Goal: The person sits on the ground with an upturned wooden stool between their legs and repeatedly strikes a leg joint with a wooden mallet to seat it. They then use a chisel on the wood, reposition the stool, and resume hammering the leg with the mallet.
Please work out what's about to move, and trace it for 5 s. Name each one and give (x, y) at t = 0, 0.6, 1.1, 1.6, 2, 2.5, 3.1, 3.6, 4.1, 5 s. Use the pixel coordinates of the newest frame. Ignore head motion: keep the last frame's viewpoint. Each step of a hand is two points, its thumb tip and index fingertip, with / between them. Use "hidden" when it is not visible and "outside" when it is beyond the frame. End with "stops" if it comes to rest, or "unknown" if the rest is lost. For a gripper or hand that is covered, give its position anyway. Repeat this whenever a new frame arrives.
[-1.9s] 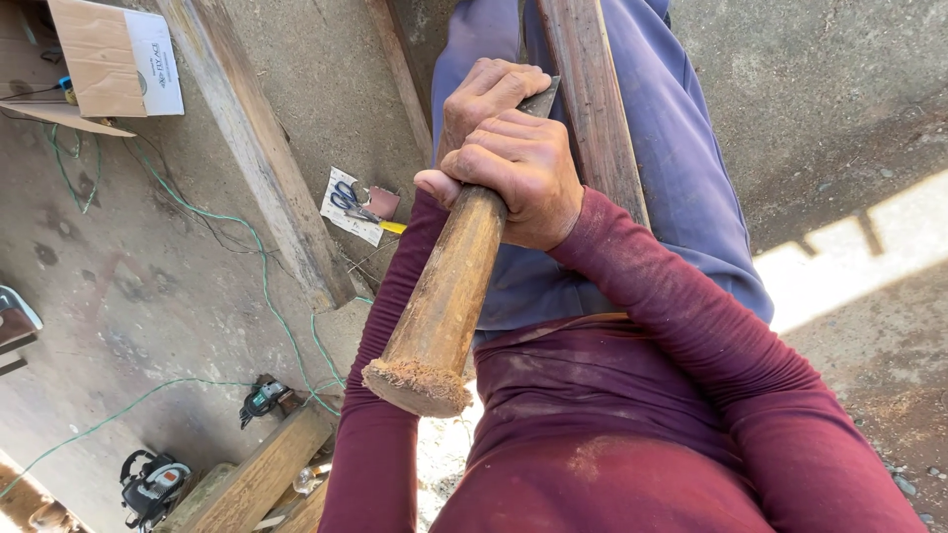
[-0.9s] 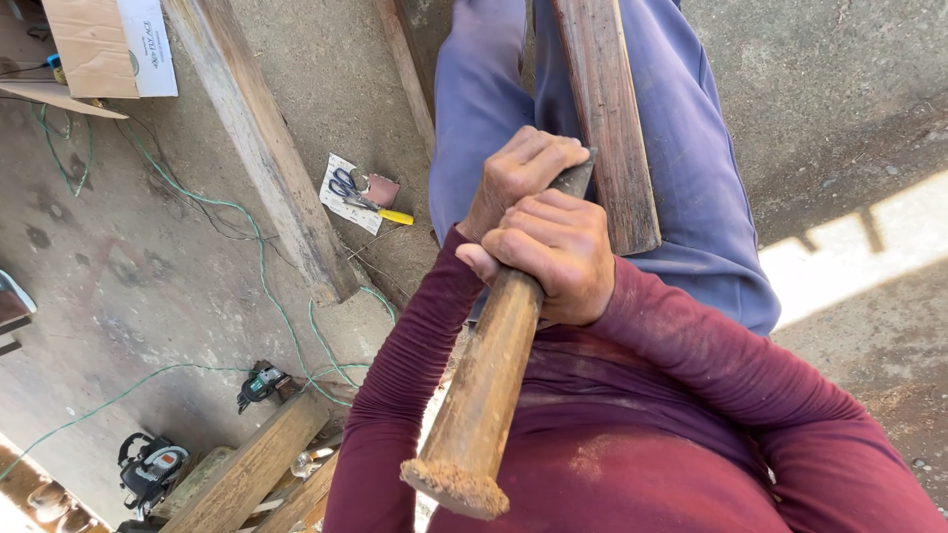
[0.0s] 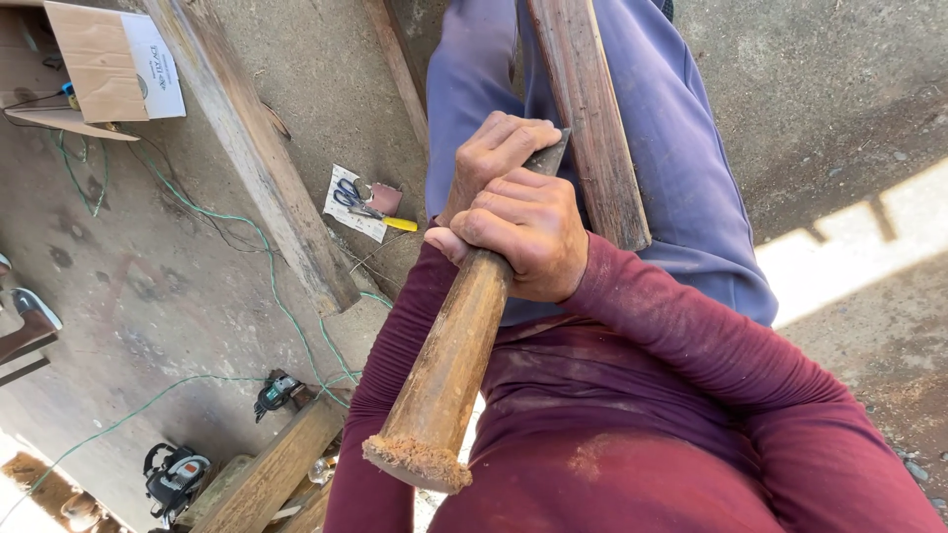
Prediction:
large chisel with wooden handle: (481, 287) (487, 308) (472, 250) (485, 267) (483, 275) (468, 150) (545, 240) (460, 145) (452, 199) (364, 92)
left hand: (514, 202)/(544, 132) (511, 226)/(545, 158) (526, 173)/(542, 107) (532, 184)/(547, 124) (499, 209)/(549, 152) (401, 111)/(440, 100) (557, 162)/(557, 133) (517, 127)/(520, 95) (492, 86)/(485, 51) (353, 10)/outside
right hand: (435, 246)/(465, 234) (444, 266)/(474, 253) (425, 220)/(459, 208) (433, 225)/(469, 214) (445, 235)/(484, 231) (400, 131)/(440, 128) (481, 224)/(501, 218) (377, 143)/(393, 124) (391, 169)/(416, 159) (371, 93)/(352, 65)

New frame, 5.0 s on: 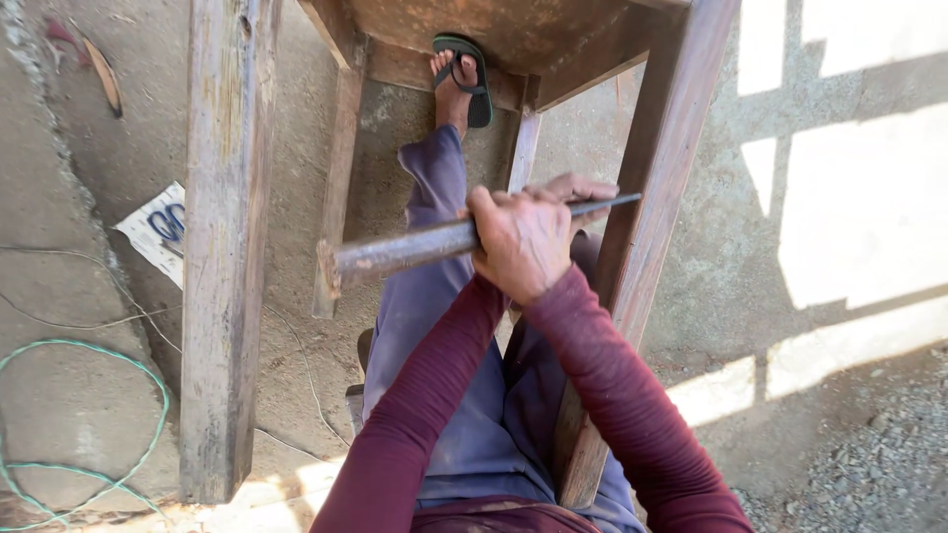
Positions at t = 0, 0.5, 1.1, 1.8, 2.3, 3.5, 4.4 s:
large chisel with wooden handle: (471, 235) (455, 282) (493, 120) (482, 235) (494, 419) outside (267, 489)
wooden stool: (437, 59) (437, 59) (437, 59) (437, 59) (437, 59) (505, 65) (488, 90)
left hand: (533, 185)/(606, 189) (540, 246)/(592, 235) (483, 220)/(522, 223) (558, 275)/(577, 285) (550, 352)/(556, 347) outside/(483, 460) (311, 466)/(272, 458)
right hand: (474, 237)/(482, 210) (456, 288)/(461, 263) (505, 124)/(498, 99) (489, 246)/(488, 211) (503, 432)/(501, 419) (608, 481)/(685, 449) (581, 466)/(655, 438)

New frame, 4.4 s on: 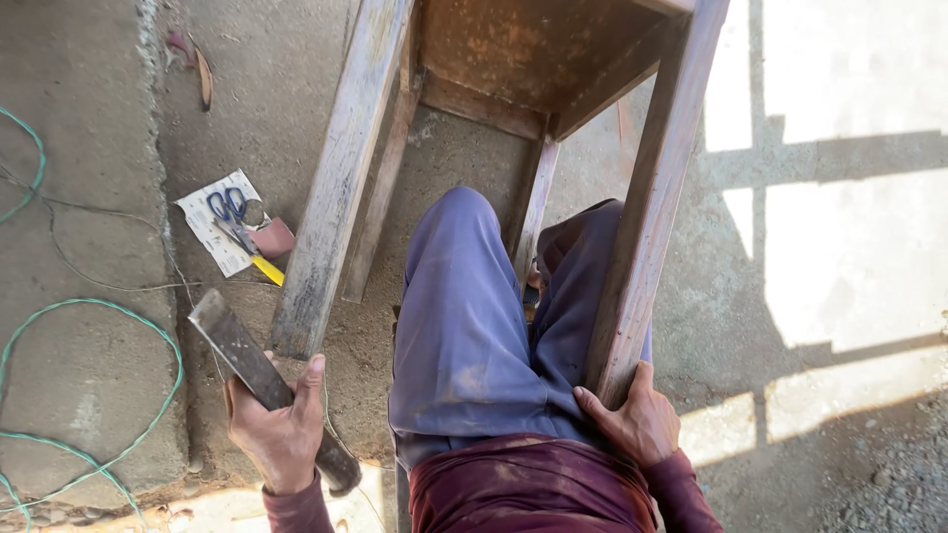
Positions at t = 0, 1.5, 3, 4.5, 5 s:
large chisel with wooden handle: (271, 388) (305, 23) (226, 326) (354, 299) (506, 167)
wooden stool: (489, 96) (495, 67) (492, 92) (482, 111) (496, 83)
left hand: (322, 365)/(277, 363) (394, 57)/(320, 24) (296, 301)/(227, 274) (407, 272)/(393, 250) (549, 184)/(540, 186)
right hand: (578, 394)/(642, 372) (744, 166)/(786, 115) (636, 352)/(700, 291) (626, 321)/(640, 309) (537, 137)/(566, 99)

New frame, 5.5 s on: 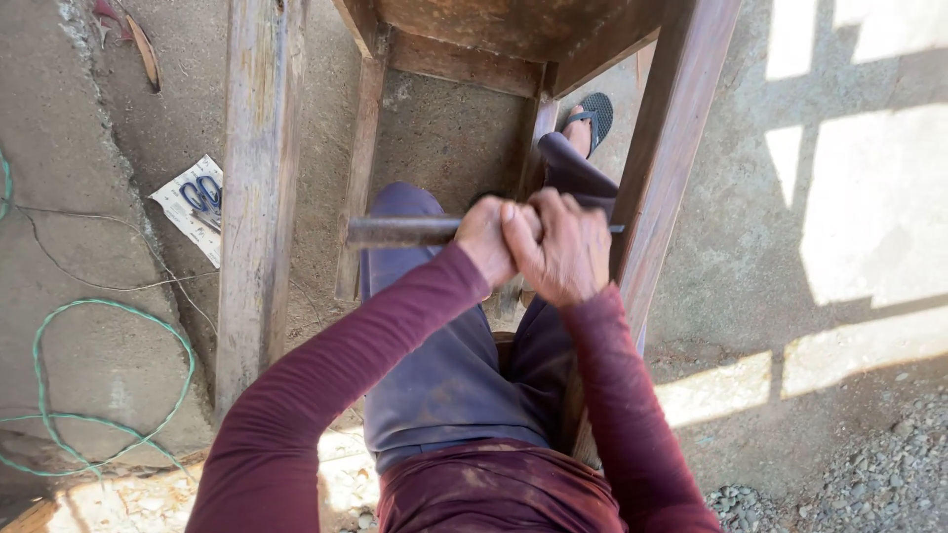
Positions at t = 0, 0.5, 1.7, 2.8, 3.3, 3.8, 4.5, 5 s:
large chisel with wooden handle: (474, 231) (440, 295) (510, 17) (506, 44) (485, 143) (525, 23) (493, 150) (520, 7)
wooden stool: (462, 62) (462, 62) (431, 60) (428, 78) (425, 74) (422, 80) (441, 72) (430, 58)
left hand: (521, 237)/(517, 233) (502, 329)/(506, 287) (592, 6)/outside (585, 18)/(575, 20) (568, 128)/(544, 135) (573, 28)/(568, 19) (553, 161)/(549, 141) (582, 52)/(585, 39)
right hand: (507, 212)/(529, 212) (512, 332)/(520, 269) (651, 139)/(654, 136) (662, 145)/(635, 153) (659, 149)/(630, 153) (659, 148)/(633, 148) (659, 140)/(626, 144) (664, 139)/(631, 133)

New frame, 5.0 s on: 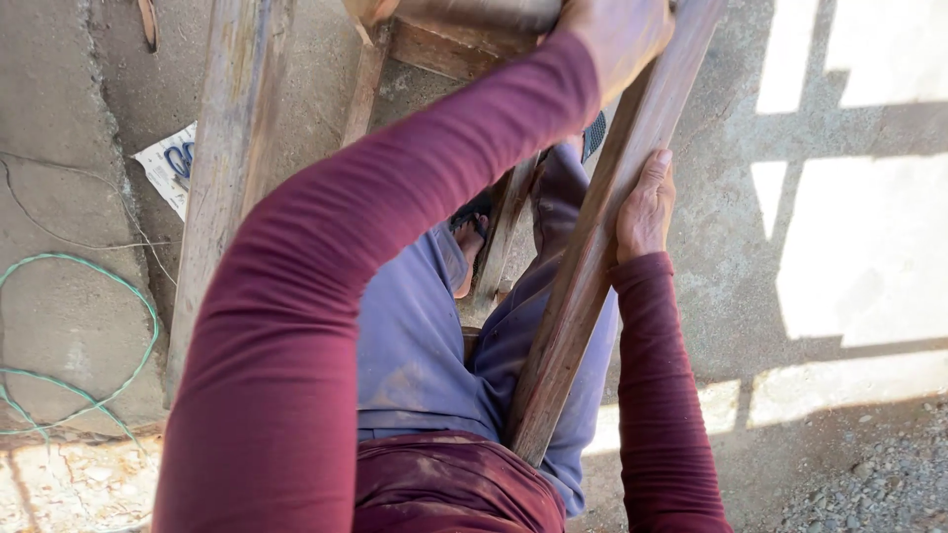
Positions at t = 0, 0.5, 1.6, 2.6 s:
large chisel with wooden handle: (533, 9) hidden (554, 16) (426, 378)
wooden stool: (444, 52) (459, 44) (467, 51) (526, 88)
right hand: (670, 152)/(640, 143) (673, 150)/(640, 135) (681, 146)/(626, 132) (646, 244)/(577, 235)

